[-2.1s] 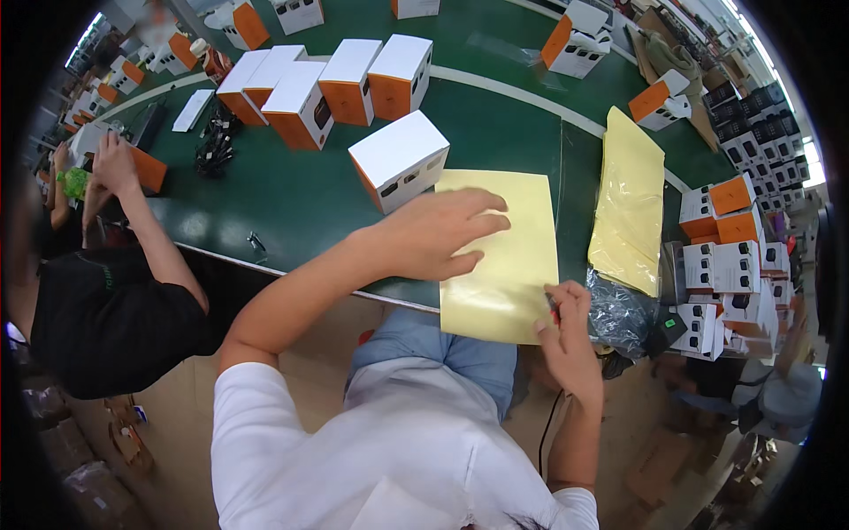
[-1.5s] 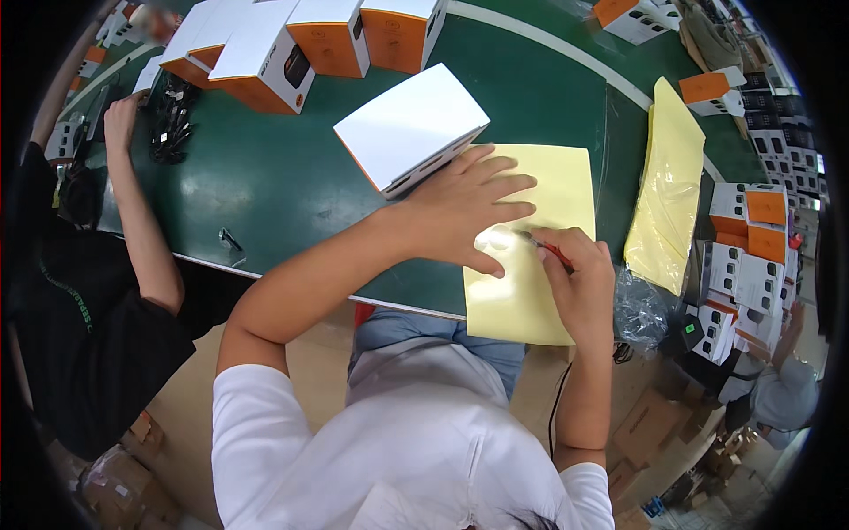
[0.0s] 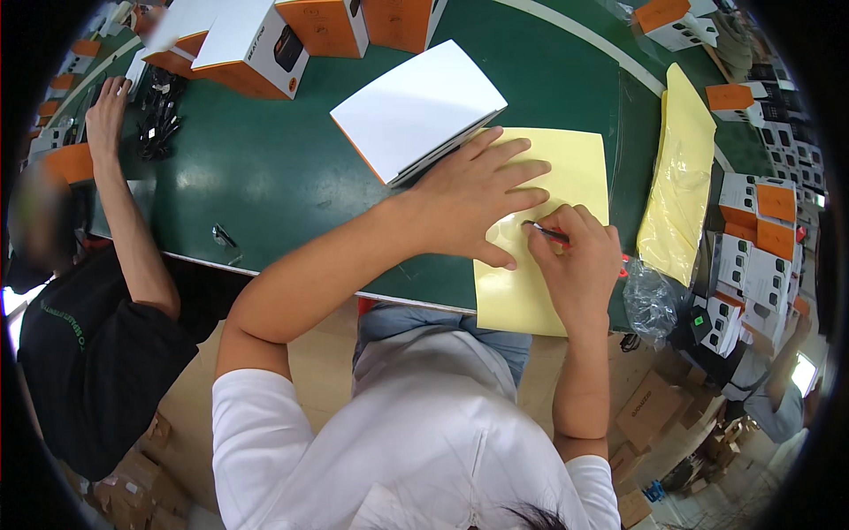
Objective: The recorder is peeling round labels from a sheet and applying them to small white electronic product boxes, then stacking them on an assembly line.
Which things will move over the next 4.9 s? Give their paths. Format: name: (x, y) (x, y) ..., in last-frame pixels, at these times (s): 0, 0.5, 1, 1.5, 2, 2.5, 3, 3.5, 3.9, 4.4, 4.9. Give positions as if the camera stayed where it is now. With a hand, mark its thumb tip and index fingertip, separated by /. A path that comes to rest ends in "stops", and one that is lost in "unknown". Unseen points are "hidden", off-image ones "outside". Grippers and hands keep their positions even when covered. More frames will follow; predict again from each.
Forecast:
yellow label sheet: (541, 232) (579, 469) stops
red utility knife: (557, 237) (631, 279) (627, 343) (611, 354) (627, 361) (604, 354) (579, 342) (571, 337) (635, 299) (614, 359) (569, 362)
white and orange product box: (418, 113) (426, 108) (494, 247) (500, 308) (498, 318) (493, 304) (493, 318) (487, 316) (493, 340) (487, 326) (485, 317)
left hand: (507, 257)/(540, 194) (441, 189)/(425, 123) (456, 292)/(480, 236) (484, 368)/(515, 319) (475, 365)/(502, 317) (474, 351)/(499, 304) (476, 357)/(503, 310) (471, 365)/(502, 350) (467, 376)/(489, 335) (463, 354)/(470, 299) (468, 342)/(475, 295)
right hand: (531, 230)/(549, 233) (602, 260)/(616, 265) (584, 340)/(613, 333) (585, 349)/(605, 351) (583, 358)/(635, 317) (558, 364)/(593, 326) (547, 342)/(585, 305) (536, 345)/(574, 312) (582, 296)/(621, 280) (538, 388)/(574, 330) (518, 344)/(529, 325)

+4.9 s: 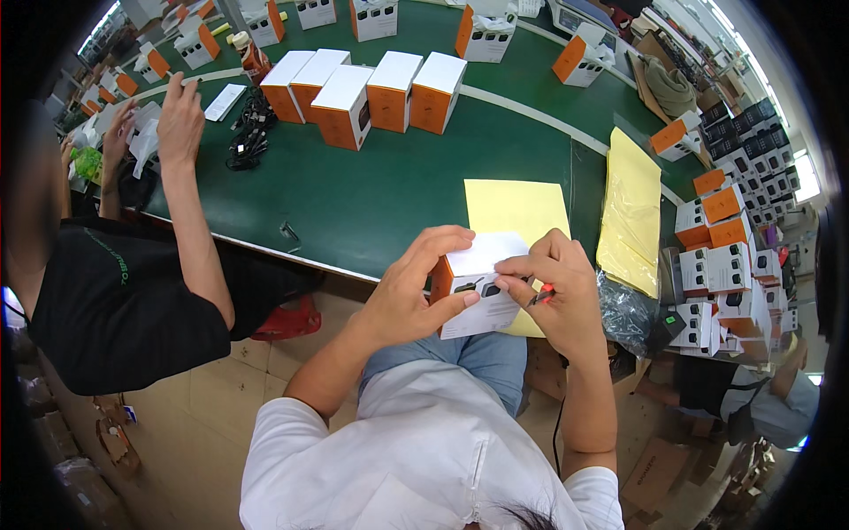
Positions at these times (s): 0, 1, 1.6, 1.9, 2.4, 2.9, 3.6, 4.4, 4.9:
yellow label sheet: (525, 228) (525, 228) (525, 228) (525, 228) (525, 247) (524, 234) (523, 239) (526, 247) (526, 247)
red utility knife: (541, 294) (563, 310) (555, 293) (583, 277) (561, 257) (525, 256) (519, 260) (592, 276) (566, 296)
white and orange product box: (480, 284) (487, 282) (488, 270) (403, 187) (383, 180) (383, 180) (383, 180) (396, 171) (439, 242)
left hand: (469, 297)/(472, 245) (475, 314)/(473, 257) (476, 309)/(468, 268) (409, 225)/(394, 195) (482, 260)/(508, 230) (488, 275)/(506, 238) (491, 278)/(507, 239) (411, 199)/(407, 159) (394, 228)/(401, 199)
right hand: (504, 285)/(508, 266) (521, 297)/(519, 282) (518, 289)/(532, 262) (574, 286)/(578, 261) (561, 263)/(556, 250) (523, 259)/(520, 252) (502, 263)/(516, 257) (566, 269)/(579, 270) (532, 291)/(548, 289)

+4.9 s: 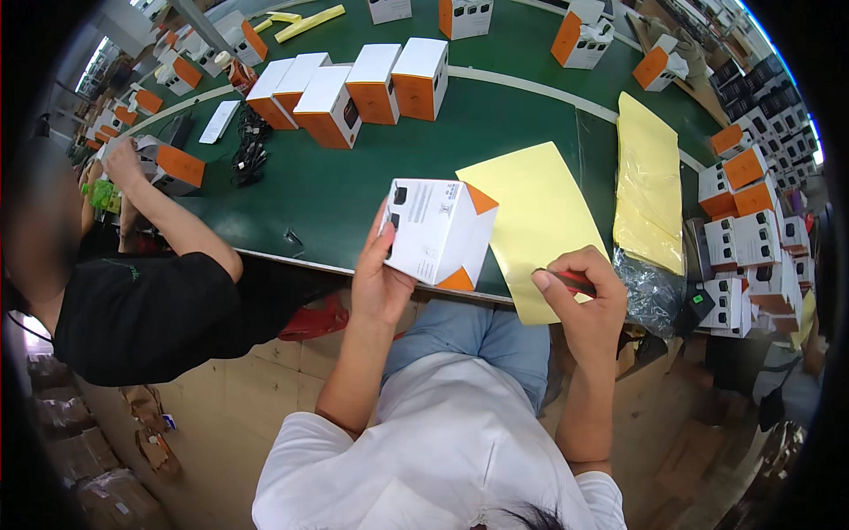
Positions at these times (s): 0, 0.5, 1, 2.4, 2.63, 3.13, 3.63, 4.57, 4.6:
red utility knife: (573, 282) (544, 273) (547, 257) (772, 353) (754, 330) (682, 310) (606, 316) (575, 280) (581, 277)
white and orange product box: (438, 233) (461, 255) (466, 265) (764, 316) (750, 293) (755, 298) stops
white and orange product box: (421, 78) (421, 78) (421, 78) (421, 78) (421, 78) (421, 78) (429, 95) (411, 146) (411, 146)
left hand: (389, 223)/(397, 193) (410, 238)/(418, 207) (418, 248)/(428, 217) (549, 244)/(557, 203) (511, 225)/(517, 204) (437, 97)/(411, 70) (421, 118)/(454, 64) (504, 223)/(517, 181) (514, 235)/(529, 195)
right hand: (534, 279)/(553, 275) (505, 272)/(528, 268) (492, 291)/(548, 269) (766, 326)/(784, 327) (748, 311)/(771, 314) (674, 288)/(673, 290) (580, 301)/(583, 295) (563, 304)/(563, 273) (576, 296)/(573, 267)

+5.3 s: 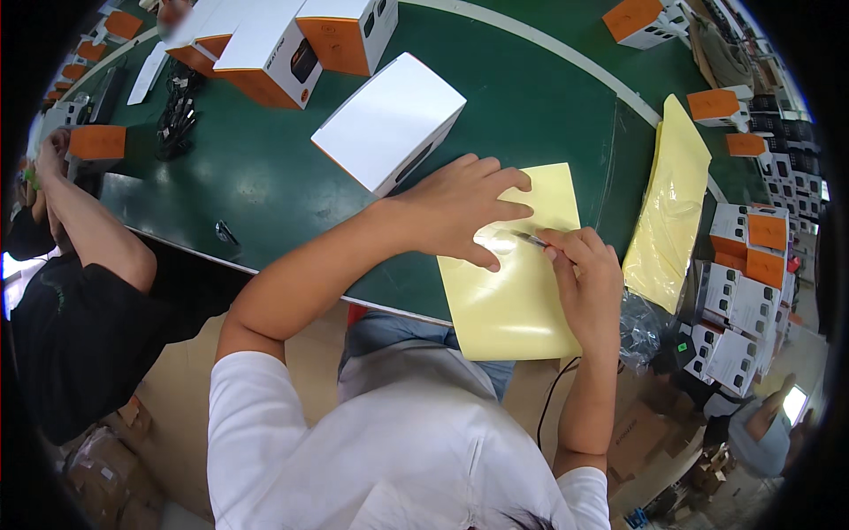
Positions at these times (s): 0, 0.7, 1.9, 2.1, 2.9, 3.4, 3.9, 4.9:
yellow label sheet: (512, 265) (513, 266) (511, 265) (510, 270) (500, 315) stops
red utility knife: (547, 245) (542, 248) (543, 245) (545, 247) (614, 284) (593, 310) (591, 332) (518, 319)
white and orange product box: (389, 123) (389, 123) (389, 123) (389, 123) (389, 123) (379, 160) (364, 161) (417, 312)
right hand: (559, 251)/(547, 234) (553, 249)/(540, 237) (526, 244)/(542, 238) (524, 244)/(540, 240) (585, 270)/(597, 273) (561, 298)/(572, 298) (559, 321)/(572, 320) (484, 312)/(510, 306)

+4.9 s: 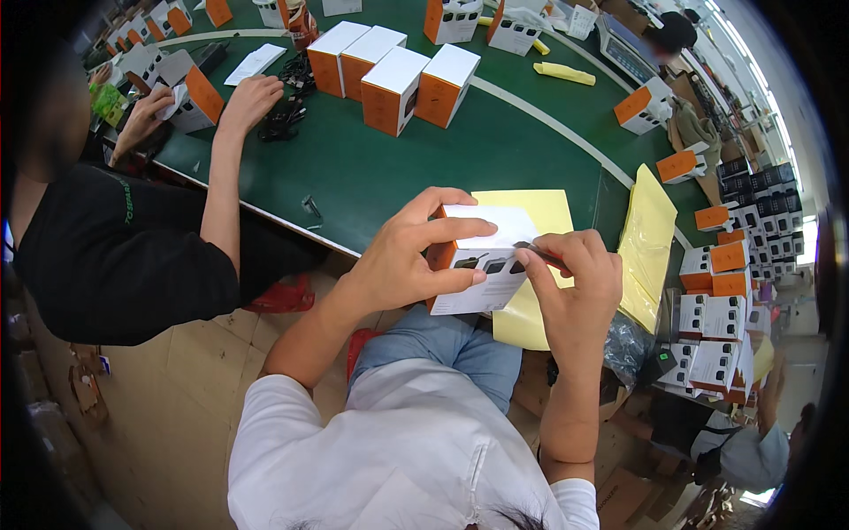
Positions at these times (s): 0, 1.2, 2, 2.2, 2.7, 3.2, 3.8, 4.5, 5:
red utility knife: (547, 257) (535, 281) (563, 270) (552, 254) (538, 249) (535, 248) (592, 275) (571, 307) (544, 300)
white and orange product box: (480, 258) (480, 276) (412, 170) (412, 170) (412, 170) (412, 170) (427, 170) (457, 256) (465, 270)
left hand: (475, 280)/(489, 233) (472, 300)/(488, 256) (473, 264)/(493, 225) (504, 261)/(527, 220) (503, 268)/(526, 216) (505, 271)/(527, 216) (476, 214)/(470, 165) (421, 234)/(434, 208) (430, 245)/(441, 220)
right hand: (526, 255)/(542, 249) (500, 288)/(509, 264) (561, 278)/(563, 262) (548, 256)/(548, 245) (534, 249)/(534, 244) (516, 245)/(531, 244) (567, 263)/(578, 269) (541, 299)/(556, 299) (516, 298)/(545, 298)

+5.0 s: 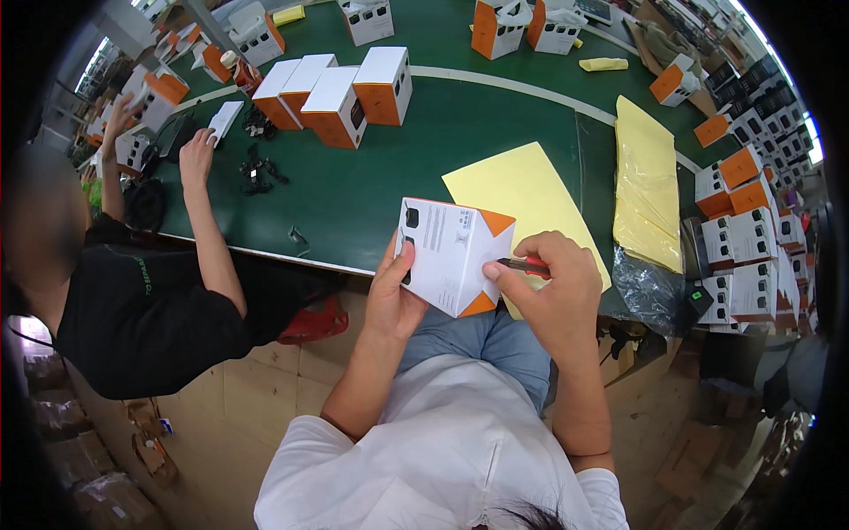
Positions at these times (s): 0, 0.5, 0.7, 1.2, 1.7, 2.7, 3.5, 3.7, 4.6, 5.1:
red utility knife: (529, 266) (545, 257) (595, 271) (613, 324) (622, 334) (629, 350) (612, 353) (591, 360) (665, 382) (705, 355)
white and orange product box: (454, 256) (459, 256) (520, 173) (703, 174) (695, 179) stops
white and orange product box: hidden hidden hidden hidden hidden (692, 148) (703, 124) (707, 134) (739, 169) (739, 169)
left hand: (405, 242)/(416, 214) (418, 238)/(420, 206) (503, 173)/(488, 119) (706, 175)/(698, 143) (641, 196)/(645, 177) (694, 158)/(672, 121) (674, 123)/(680, 91) (687, 131)/(695, 102) (567, 90)/(558, 75) (404, 92)/(376, 61)
right hand: (497, 272)/(530, 264) (520, 259)/(543, 258) (573, 260)/(581, 260) (601, 314)/(605, 308) (610, 325)/(616, 319) (614, 335)/(619, 330) (595, 350)/(598, 338) (577, 357)/(581, 346) (656, 378)/(661, 364) (719, 369)/(734, 346)

